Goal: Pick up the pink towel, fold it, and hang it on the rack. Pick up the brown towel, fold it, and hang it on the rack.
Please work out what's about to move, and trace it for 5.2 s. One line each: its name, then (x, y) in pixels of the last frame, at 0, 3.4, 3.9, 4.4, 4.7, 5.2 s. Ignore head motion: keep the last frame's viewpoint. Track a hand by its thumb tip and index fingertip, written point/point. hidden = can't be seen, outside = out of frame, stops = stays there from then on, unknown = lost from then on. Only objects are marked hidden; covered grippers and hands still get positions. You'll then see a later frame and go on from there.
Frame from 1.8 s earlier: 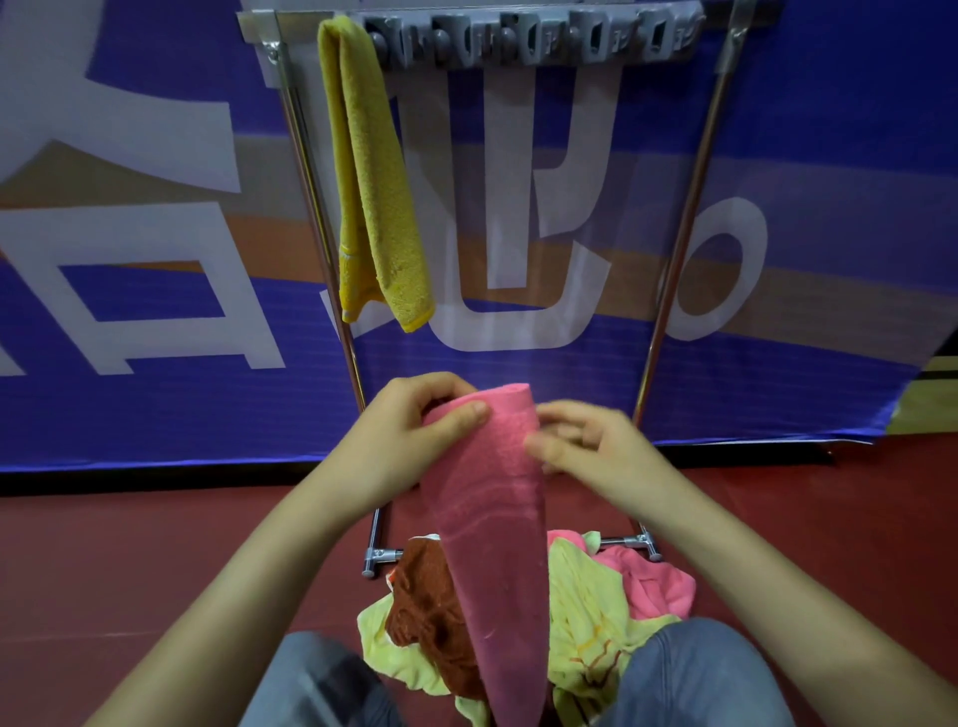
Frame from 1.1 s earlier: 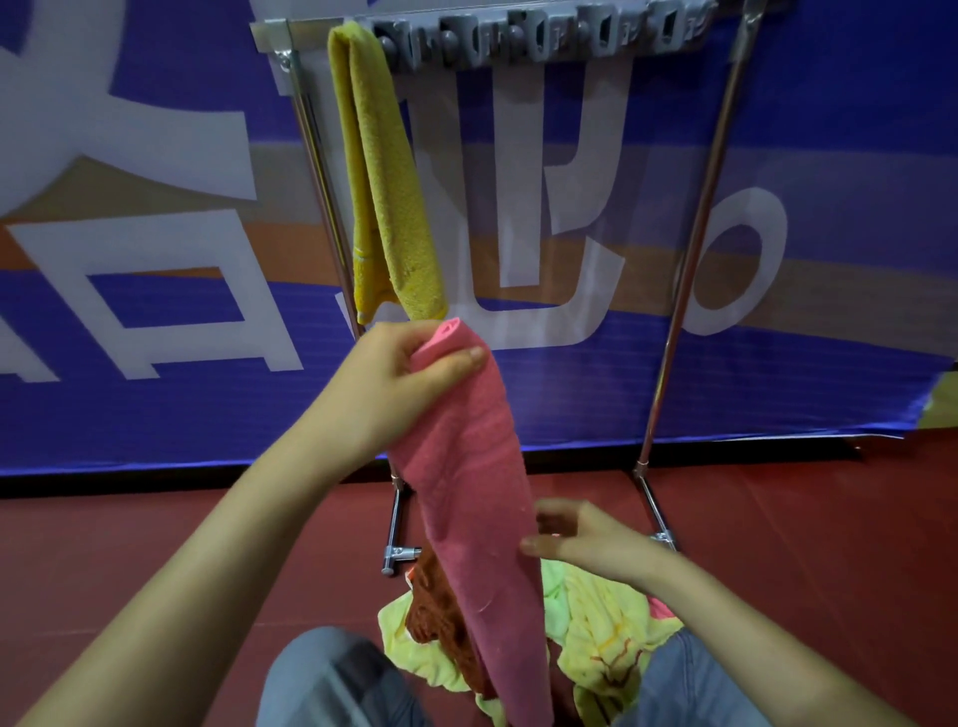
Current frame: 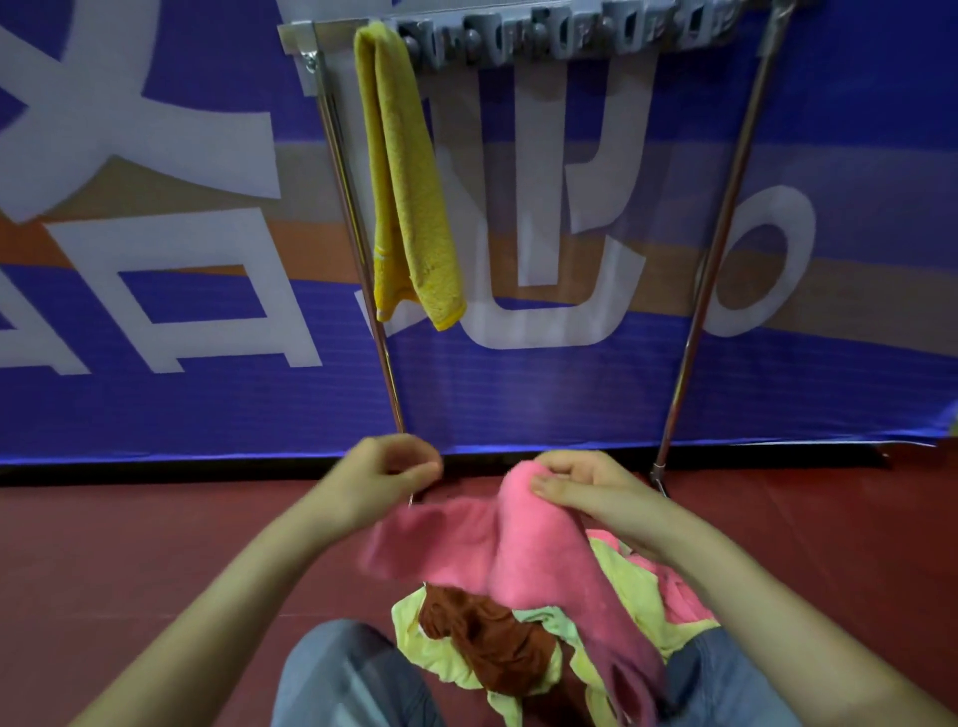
pink towel: (531, 547) (485, 221) stops
brown towel with orange trim: (491, 637) (491, 637) (491, 637) (491, 637) (487, 604) (487, 601)

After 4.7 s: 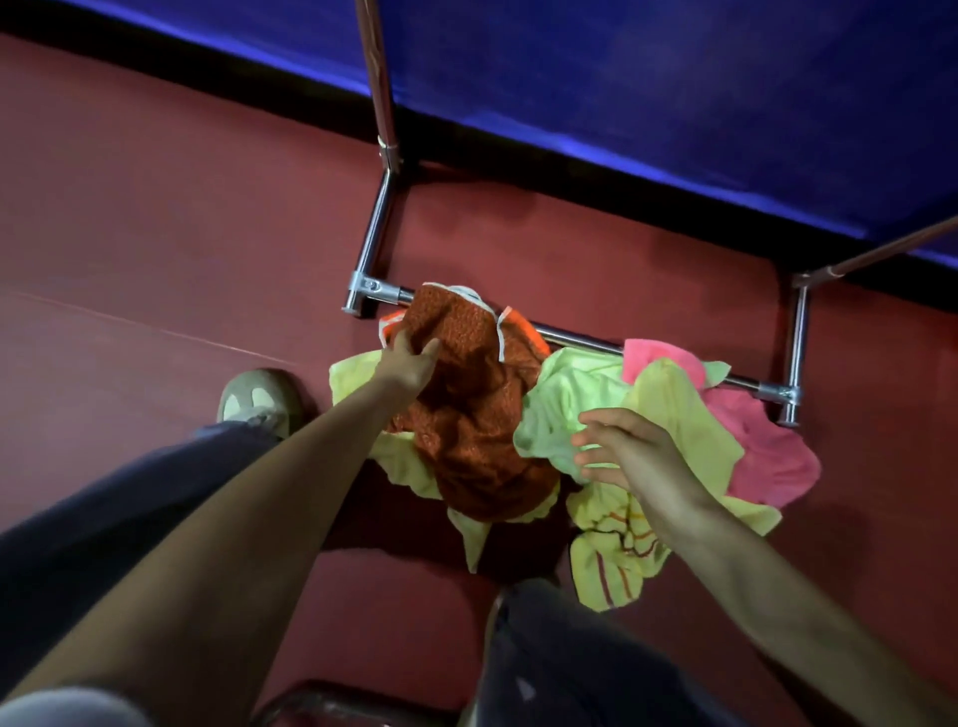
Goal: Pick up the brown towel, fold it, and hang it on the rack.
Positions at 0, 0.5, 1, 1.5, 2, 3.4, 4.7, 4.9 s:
brown towel with orange trim: (473, 402) (476, 400) (536, 439) outside hidden hidden hidden hidden
left hand: (441, 340)/(415, 335) (468, 371)/(455, 365) (547, 489)/(568, 397) outside unknown
right hand: (587, 428)/(572, 417) (580, 414)/(563, 408) (678, 385)/(662, 364) outside unknown

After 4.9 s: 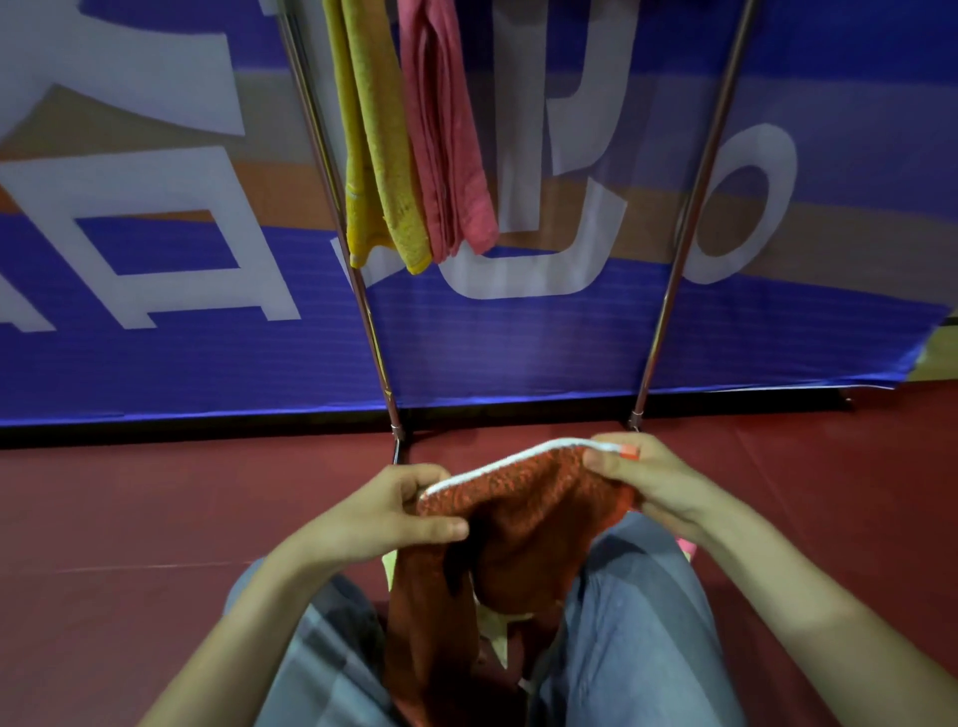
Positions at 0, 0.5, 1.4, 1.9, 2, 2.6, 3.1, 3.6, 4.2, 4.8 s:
brown towel with orange trim: (486, 555) (517, 585) (518, 593) (485, 562) (468, 556) (496, 559) (497, 602) (498, 606) (500, 611) (529, 583)
left hand: (473, 535)/(459, 516) (534, 497)/(527, 500) (495, 454)/(520, 479) (379, 411)/(400, 450) (338, 400)/(369, 427) (483, 482)/(495, 514) (509, 503)/(517, 517) (485, 532)/(508, 515) (450, 503)/(456, 532) (464, 498)/(471, 526)
right hand: (591, 473)/(564, 477) (525, 476)/(522, 467) (505, 471)/(501, 471) (543, 529)/(551, 549) (557, 513)/(569, 540) (505, 436)/(505, 429) (513, 450)/(501, 458) (511, 469)/(498, 483) (589, 515)/(608, 525) (605, 478)/(626, 479)

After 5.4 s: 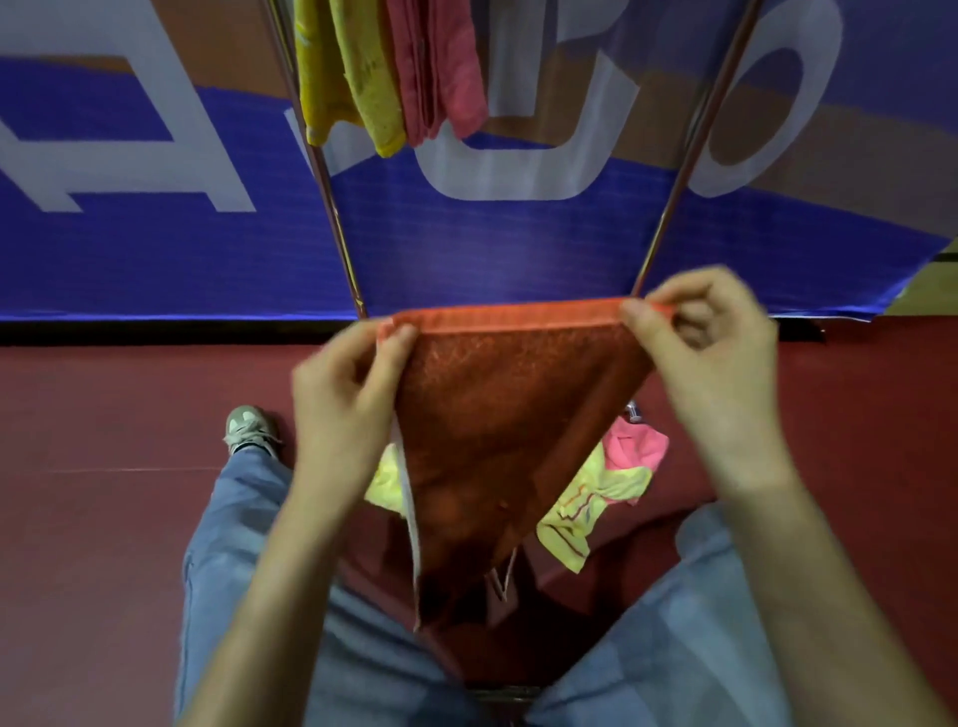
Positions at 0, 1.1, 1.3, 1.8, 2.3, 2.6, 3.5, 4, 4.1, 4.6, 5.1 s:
brown towel with orange trim: (494, 435) (522, 380) (520, 426) (510, 533) (487, 524) (492, 508) (528, 409) (507, 442) (501, 436) (508, 439) (474, 410)
left hand: (408, 327)/(421, 352) (422, 183)/(427, 232) (441, 241)/(457, 234) (525, 366)/(550, 338) (510, 390)/(528, 357) (483, 388)/(518, 372) (481, 249)/(492, 273) (512, 287)/(517, 279) (499, 286)/(504, 279) (549, 263)/(517, 260) (413, 235)/(392, 225)
right hand: (608, 302)/(644, 306) (673, 129)/(728, 119) (653, 197)/(698, 202) (532, 326)/(560, 340) (575, 323)/(499, 372) (558, 360)/(556, 325) (567, 256)/(581, 249) (556, 312)/(564, 286) (537, 362)/(535, 339) (525, 375)/(522, 355) (512, 424)/(513, 435)

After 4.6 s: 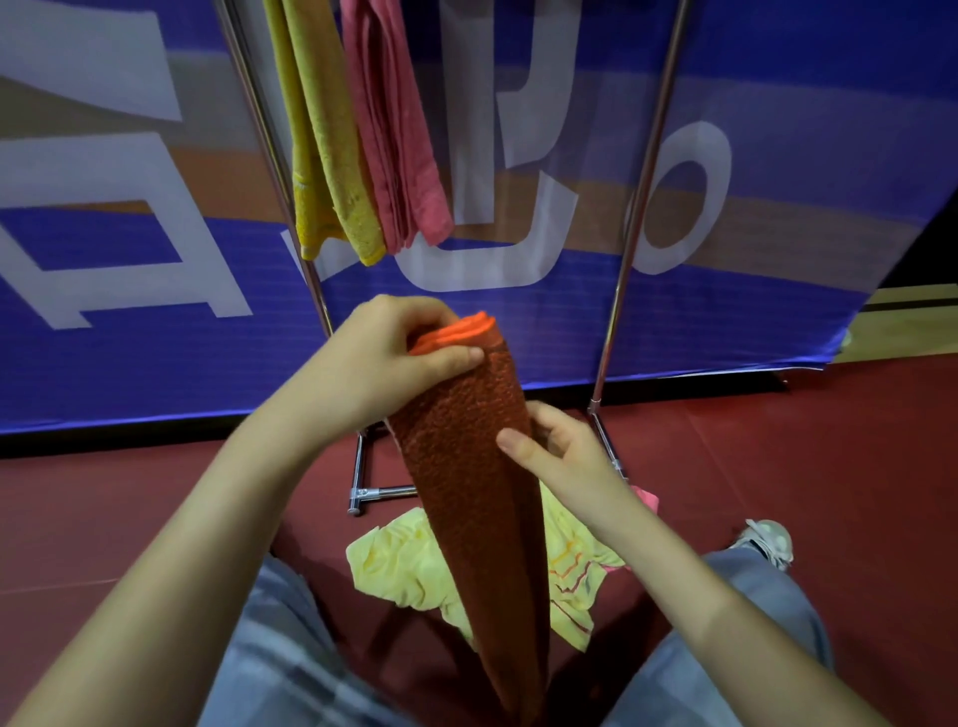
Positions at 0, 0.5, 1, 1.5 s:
brown towel with orange trim: (479, 495) (451, 474) (482, 522) (439, 495)
left hand: (494, 348)/(472, 347) (391, 333)/(374, 327) (511, 382)/(503, 437) (423, 310)/(399, 353)
right hand: (492, 439)/(487, 422) (487, 485)/(489, 495) (484, 451)/(474, 460) (512, 507)/(485, 519)

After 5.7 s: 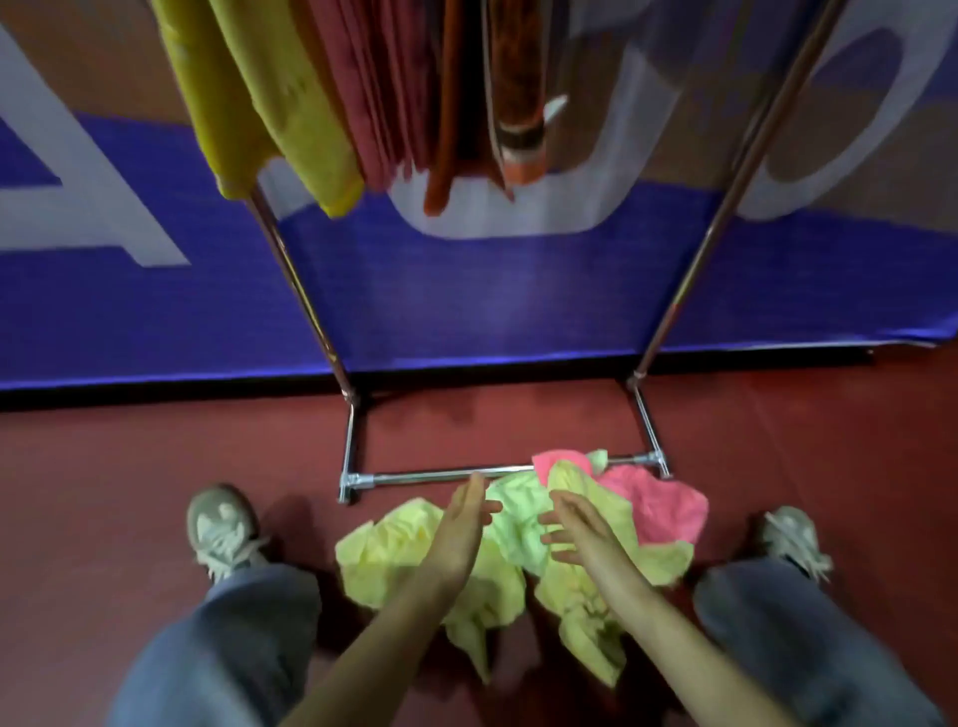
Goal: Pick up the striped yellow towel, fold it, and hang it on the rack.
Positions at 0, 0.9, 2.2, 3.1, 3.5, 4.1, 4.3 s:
striped yellow towel: (596, 577) (596, 577) (593, 553) (559, 584) (542, 629) (582, 724) outside
left hand: (477, 478)/(495, 486) (488, 538)/(504, 560) (491, 564)/(504, 593) (462, 490)/(509, 505) (536, 627)/(563, 634) outside outside
right hand: (553, 491)/(544, 490) (594, 524)/(592, 530) (577, 603)/(581, 612) (542, 551)/(530, 540) (596, 597)/(568, 590) unknown

